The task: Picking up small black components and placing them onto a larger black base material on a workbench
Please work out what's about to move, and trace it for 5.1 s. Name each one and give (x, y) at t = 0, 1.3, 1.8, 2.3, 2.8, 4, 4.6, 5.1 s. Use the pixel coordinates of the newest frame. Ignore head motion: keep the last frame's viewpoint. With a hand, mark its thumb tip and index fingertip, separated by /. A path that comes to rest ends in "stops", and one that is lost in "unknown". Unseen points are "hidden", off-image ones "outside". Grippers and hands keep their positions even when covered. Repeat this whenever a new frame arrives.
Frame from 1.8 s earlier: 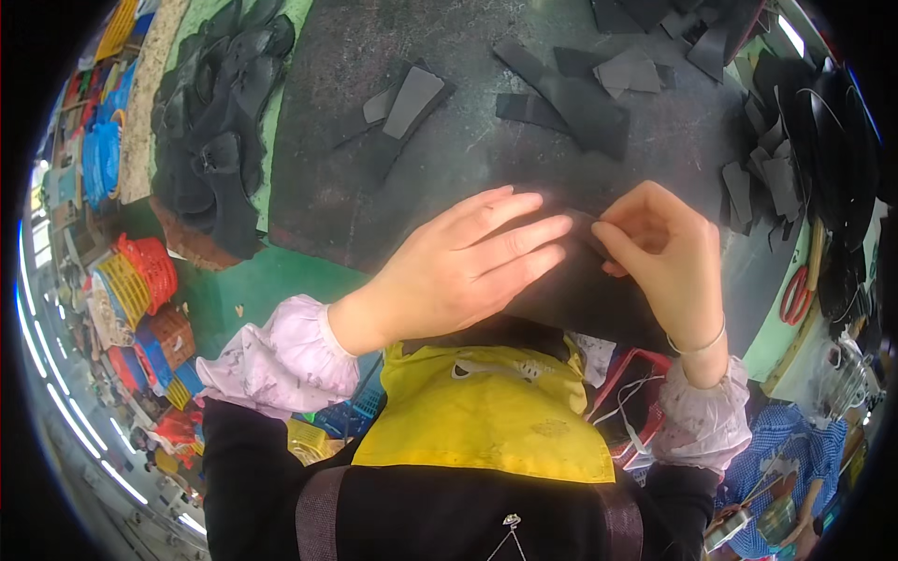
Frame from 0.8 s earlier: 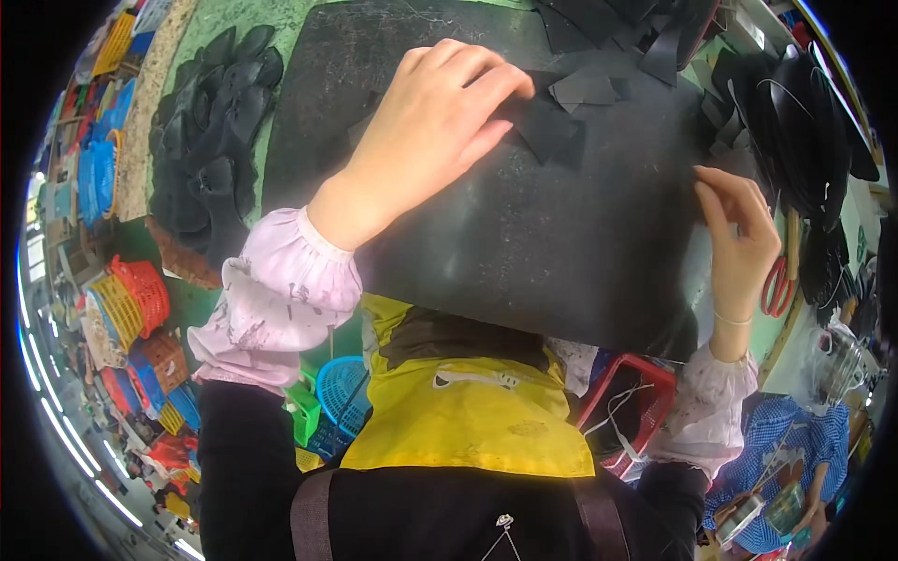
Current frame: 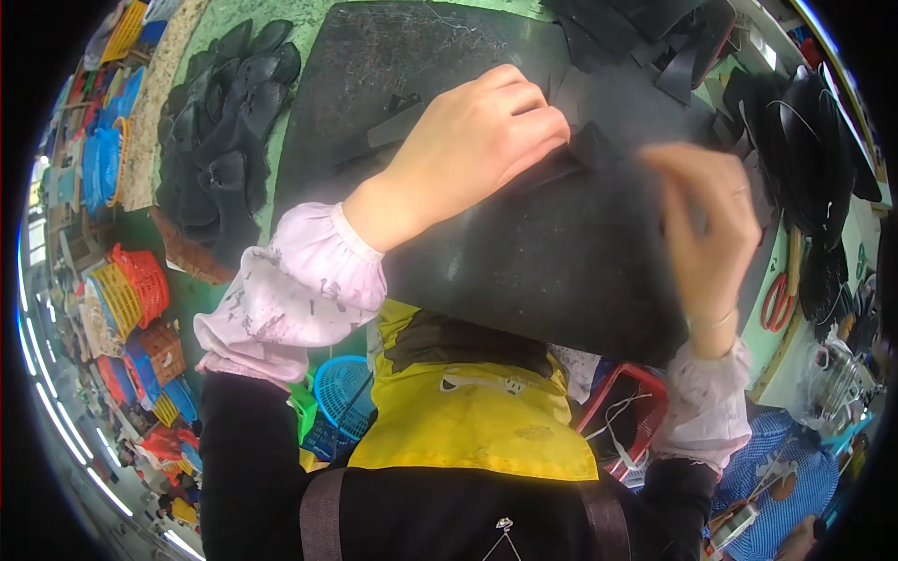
black tapered leather strip: (586, 146) (534, 106) (485, 57) (493, 44) (452, 77) (551, 256) (534, 279) (512, 285)
small grey patch: hidden hidden hidden hidden hidden hidden (575, 271) (551, 272)
left hand: (548, 143)/(553, 132) (505, 114)/(499, 102) (461, 65)/(472, 61) (452, 39)/(468, 33) (477, 52)/(484, 50) (524, 283)/(566, 279) (498, 308)/(517, 289) (485, 292)/(485, 294)
right hand: (662, 191)/(651, 157) (601, 201)/(616, 117) (553, 139)/(550, 128) (569, 156)/(560, 133) (561, 180)/(557, 166) (697, 203)/(708, 197) (609, 298)/(610, 277) (580, 275)/(577, 267)

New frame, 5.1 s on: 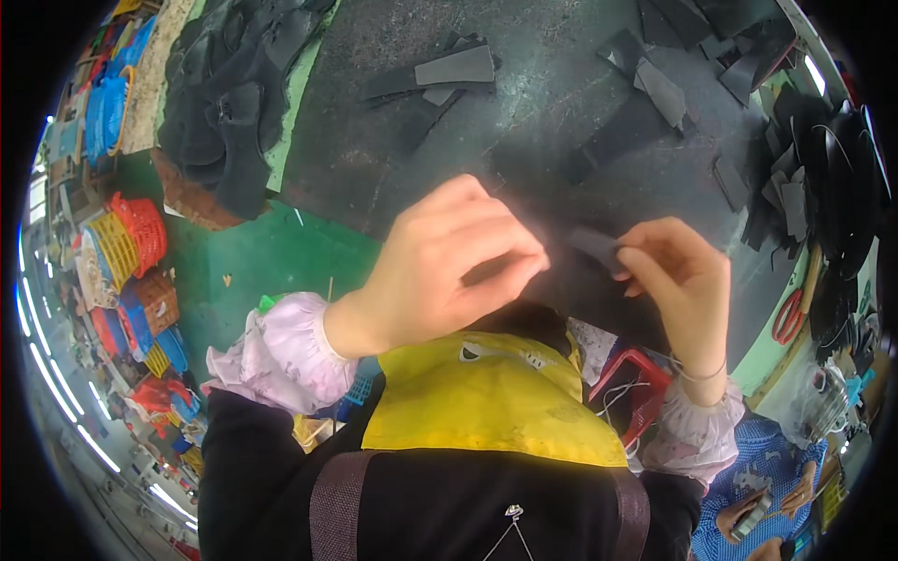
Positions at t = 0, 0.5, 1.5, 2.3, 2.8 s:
black tapered leather strip: (558, 255) (559, 254) (399, 106) stops
small grey patch: (596, 247) (570, 236) (431, 104) stops
black tapered leather strip: (617, 136) (617, 136) (646, 112) (681, 150) (647, 193)
small grey patch: (661, 91) (661, 91) (674, 149) hidden hidden
left hand: (525, 259)/(526, 262) (505, 294)/(514, 286) (582, 192)/(593, 149) (678, 191)/(660, 216) (608, 211)/(609, 187)
right hand: (619, 253)/(618, 245) (595, 241)/(604, 233) (665, 168)/(667, 142) (685, 176)/(693, 169) (663, 184)/(671, 172)

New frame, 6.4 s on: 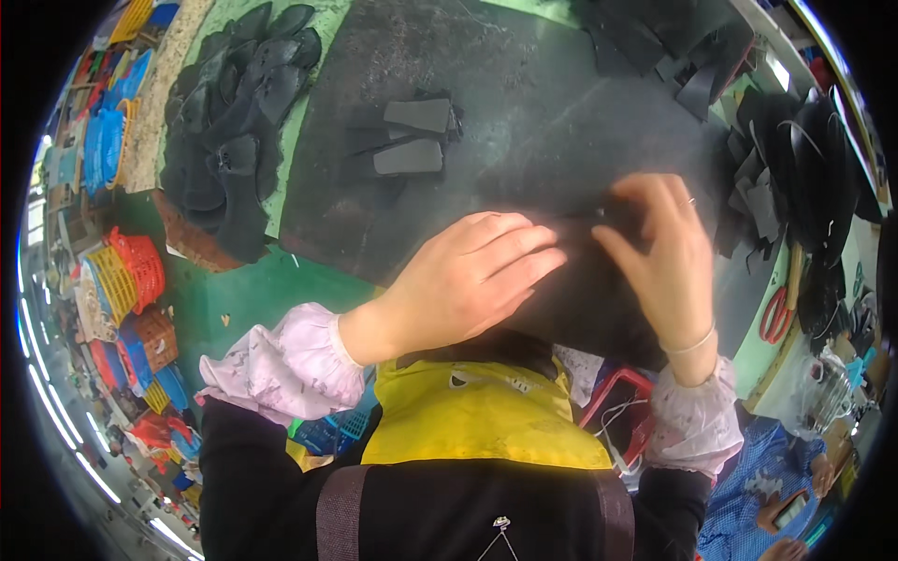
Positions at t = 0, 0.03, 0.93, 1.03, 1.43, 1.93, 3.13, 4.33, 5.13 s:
black tapered leather strip: (575, 238) (578, 233) (376, 108) (376, 108) (376, 108) (376, 108) (376, 108) hidden hidden
black tapered leather strip: hidden hidden (541, 134) (556, 170) (545, 192) (534, 160) (533, 233) hidden (393, 113)
small grey patch: hidden hidden (699, 195) (699, 207) (642, 208) (625, 216) (582, 234) hidden (415, 95)
left hand: (520, 286)/(557, 256) (525, 283)/(560, 252) (498, 164)/(550, 124) (516, 195)/(557, 156) (539, 251)/(561, 222) (588, 225)/(584, 246) (492, 307)/(534, 274) (406, 135)/(395, 122) (513, 186)/(565, 165)
right hand: (610, 231)/(628, 212) (603, 235)/(621, 215) (698, 196)/(705, 175) (704, 218)/(715, 202) (652, 218)/(650, 202) (662, 215)/(660, 200) (600, 243)/(603, 232) (632, 57)/(661, 30) (673, 210)/(689, 184)

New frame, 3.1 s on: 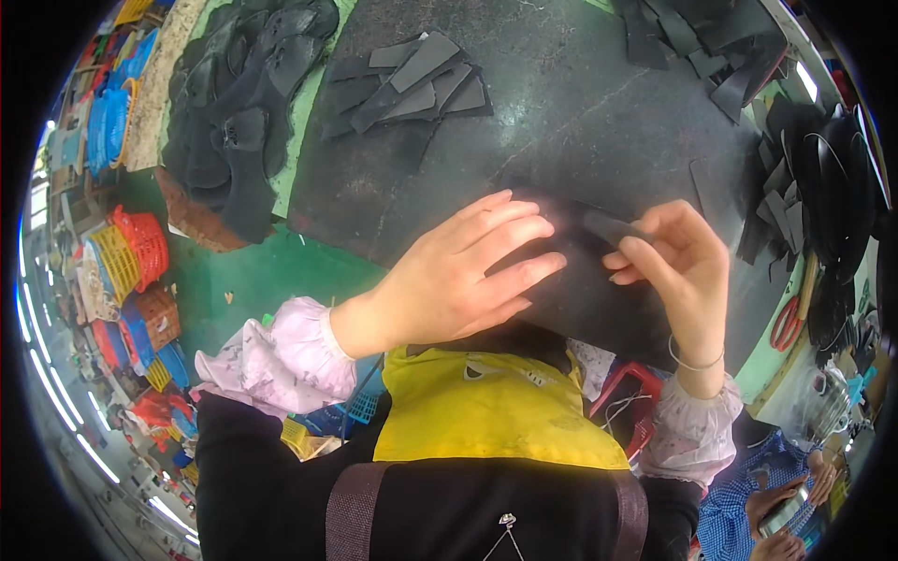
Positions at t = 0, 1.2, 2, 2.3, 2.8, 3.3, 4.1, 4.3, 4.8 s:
black tapered leather strip: (558, 224) hidden (417, 88) stops
small grey patch: (615, 230) hidden (452, 66) stops
black tapered leather strip: hidden hidden (588, 115) (593, 125) (594, 151) (561, 210) (571, 202) hidden hidden
small grey patch: (706, 189) (706, 189) (704, 191) (690, 196) (688, 203) (609, 207) (590, 201) hidden hidden
left hand: (510, 299)/(558, 267) (428, 113)/(417, 98) (540, 173)/(596, 155) (542, 145)/(593, 129) (549, 161)/(601, 148) (515, 262)/(551, 245) (519, 197)/(522, 168) (445, 81)/(470, 33) (721, 189)/(746, 148)
right hand: (627, 239)/(631, 229) (670, 51)/(700, 27) (699, 210)/(716, 185) (698, 215)/(707, 205) (692, 229)/(699, 214) (633, 204)/(632, 200) (627, 212)/(634, 179) (757, 167)/(759, 143) (776, 209)/(797, 188)

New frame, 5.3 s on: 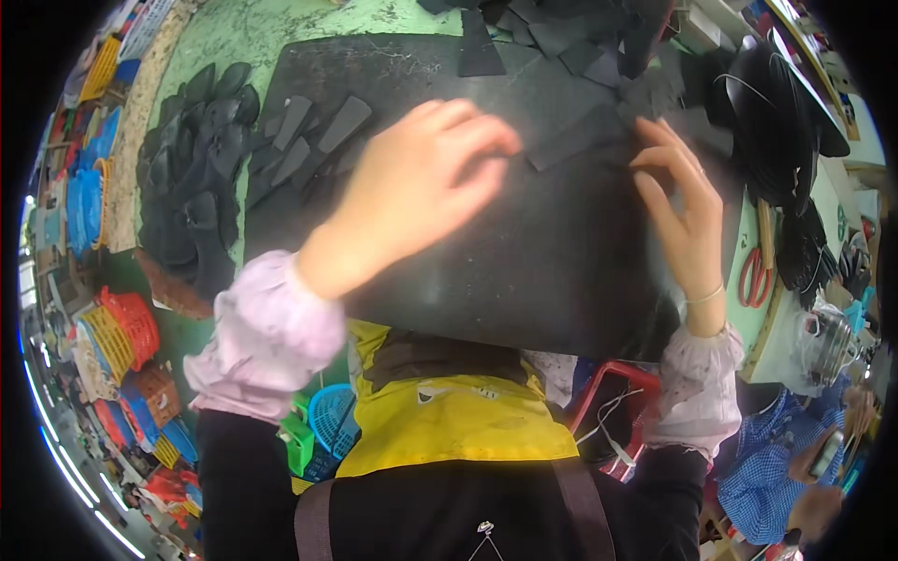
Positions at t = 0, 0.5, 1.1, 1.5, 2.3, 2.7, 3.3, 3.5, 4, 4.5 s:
black tapered leather strip: (575, 137) (483, 169) (414, 211) (482, 241) (467, 266) (475, 252) hidden hidden hidden hidden
small grey patch: hidden (591, 173) (605, 179) (566, 211) (484, 255) (487, 250) hidden hidden hidden hidden
black tapered leather strip: (478, 48) (478, 48) (478, 48) (478, 48) (478, 48) (478, 48) (495, 48) (488, 67) (464, 54) (510, 157)
small grey patch: hidden hidden hidden hidden (566, 195) (566, 195) (564, 187) (562, 173) (559, 170) (637, 210)
left hand: (493, 170)/(503, 148) (441, 170)/(467, 148) (542, 198)/(575, 155) (437, 258)/(464, 232) (426, 307)/(443, 294) (446, 276)/(453, 249) (469, 62)/(508, 40) (465, 62)/(497, 50) (431, 49)/(490, 42) (459, 170)/(510, 147)
right hand: (644, 177)/(647, 164) (605, 181)/(610, 145) (624, 177)/(634, 155) (610, 218)/(611, 214) (502, 252)/(510, 250) (493, 281)/(485, 245) (593, 199)/(590, 175) (596, 191)/(594, 170) (602, 205)/(593, 190) (643, 213)/(648, 203)

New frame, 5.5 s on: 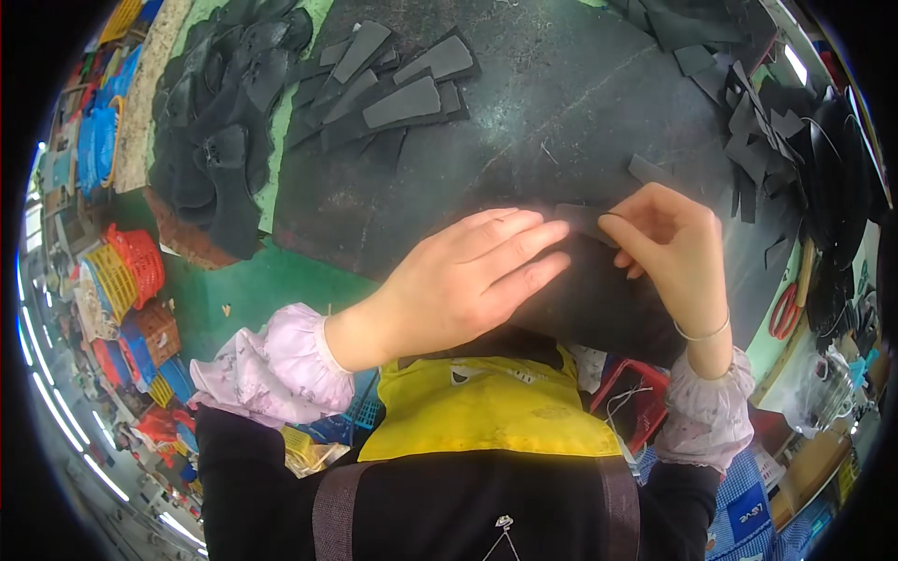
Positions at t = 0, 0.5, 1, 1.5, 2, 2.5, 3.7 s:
black tapered leather strip: (568, 236) (520, 144) hidden hidden hidden hidden hidden
small grey patch: (584, 220) (528, 141) (410, 60) stops
bunch of black leather strips: (681, 21) (681, 21) outside (570, 69) stops
black tapered leather strip: hidden hidden hidden hidden (555, 181) (570, 205) (554, 223)
small grey patch: (650, 171) (650, 171) (650, 171) (660, 197) (664, 206) (676, 203) (563, 226)
left hand: (514, 284)/(553, 268) (477, 181)/(475, 138) (432, 95)/outside (561, 98)/(584, 37) (520, 239)/(532, 231) (504, 241)/(549, 227) (522, 235)/(555, 205)
right hand: (603, 223)/(614, 221) (638, 167)/(649, 130) (646, 38)/(636, 3) (659, 209)/(674, 179) (663, 212)/(683, 201) (689, 229)/(694, 217) (571, 255)/(582, 224)

